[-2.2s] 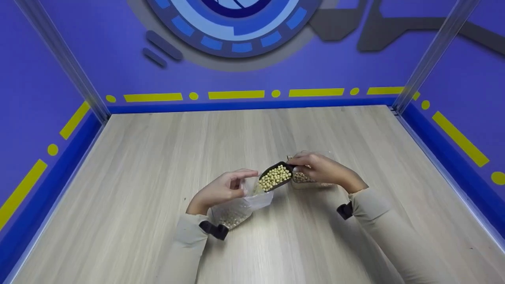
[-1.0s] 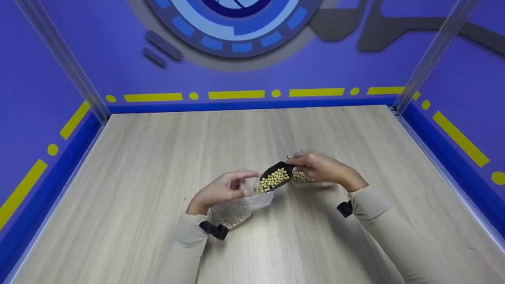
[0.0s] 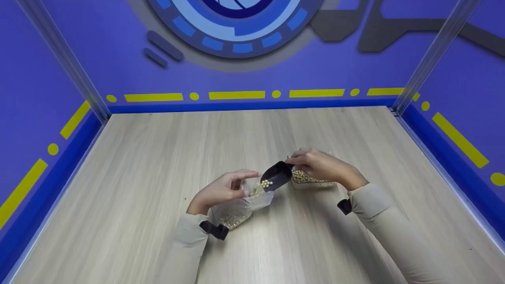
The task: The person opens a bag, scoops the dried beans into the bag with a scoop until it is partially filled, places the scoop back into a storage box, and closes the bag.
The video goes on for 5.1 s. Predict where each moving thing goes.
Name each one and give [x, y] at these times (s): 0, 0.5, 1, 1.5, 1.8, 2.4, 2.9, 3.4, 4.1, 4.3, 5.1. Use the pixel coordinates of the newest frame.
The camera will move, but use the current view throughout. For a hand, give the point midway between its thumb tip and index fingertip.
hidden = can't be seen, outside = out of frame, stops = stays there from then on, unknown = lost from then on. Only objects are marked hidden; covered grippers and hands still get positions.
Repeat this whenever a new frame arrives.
black plastic scoop: [277, 175] [277, 175] [287, 166] [310, 158] [324, 155] [331, 156] [332, 156] [329, 156] [325, 159] [325, 160] [319, 162]
clear plastic bag with beans: [240, 207] [240, 207] [239, 203] [234, 200] [230, 198] [234, 200] stops
left hand: [256, 187] [255, 187] [252, 184] [245, 180] [238, 177] [245, 179] [248, 181] stops
right hand: [292, 169] [292, 169] [303, 162] [325, 155] [337, 152] [343, 154] [345, 155] [341, 155] [336, 158] [336, 158] [331, 159]

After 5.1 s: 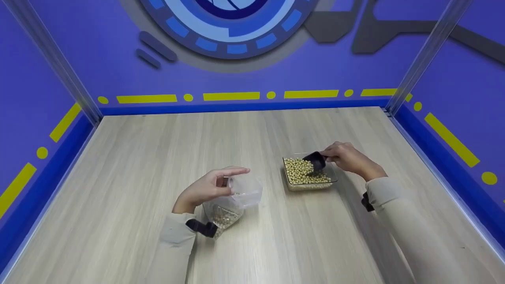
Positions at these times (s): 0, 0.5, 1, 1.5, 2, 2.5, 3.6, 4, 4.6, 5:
black plastic scoop: [314, 163] [313, 164] [311, 165] [307, 167] stops
right hand: [326, 160] [324, 161] [323, 163] [319, 166] [318, 167] [317, 166] [318, 165] stops

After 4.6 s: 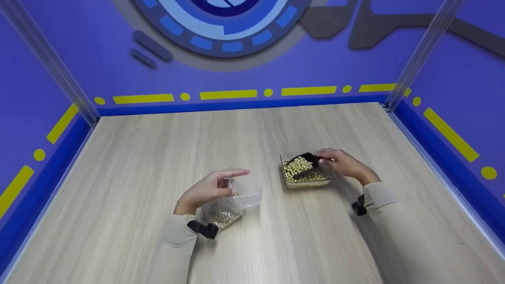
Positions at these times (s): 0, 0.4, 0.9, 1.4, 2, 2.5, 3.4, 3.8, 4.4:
black plastic scoop: [302, 164] [303, 164] [303, 163] [304, 160] [300, 154] [288, 159] [271, 173] [267, 175] [266, 176]
right hand: [318, 161] [320, 161] [320, 160] [319, 159] [316, 153] [304, 157] [289, 168] [284, 172] [282, 171]

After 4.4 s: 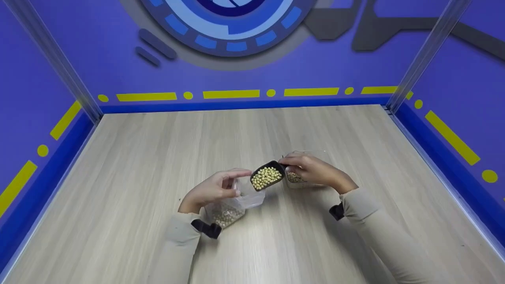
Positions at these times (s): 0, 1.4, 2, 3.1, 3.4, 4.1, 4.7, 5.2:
black plastic scoop: [268, 175] [266, 174] [266, 174] [272, 169] [284, 161] [310, 156] [322, 157] [326, 158]
right hand: [285, 170] [283, 167] [284, 167] [289, 163] [301, 158] [325, 153] [334, 154] [337, 156]

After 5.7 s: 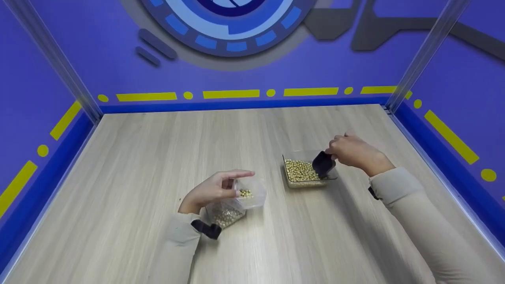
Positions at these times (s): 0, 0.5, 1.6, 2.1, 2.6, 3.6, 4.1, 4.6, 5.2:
black plastic scoop: [324, 163] [321, 166] [316, 168] [311, 169] [306, 169] [302, 168] stops
right hand: [334, 161] [334, 165] [327, 166] [325, 166] [319, 166] [316, 166] [317, 165] stops

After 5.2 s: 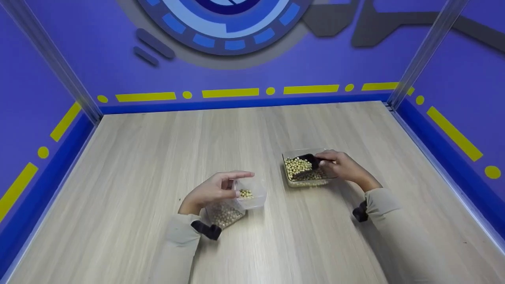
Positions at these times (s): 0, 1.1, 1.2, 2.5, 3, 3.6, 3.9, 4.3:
black plastic scoop: [303, 165] [304, 163] [304, 163] [305, 159] [298, 161] [282, 174] [277, 178] [274, 180]
right hand: [320, 162] [321, 161] [321, 161] [322, 158] [313, 161] [298, 170] [294, 174] [291, 174]

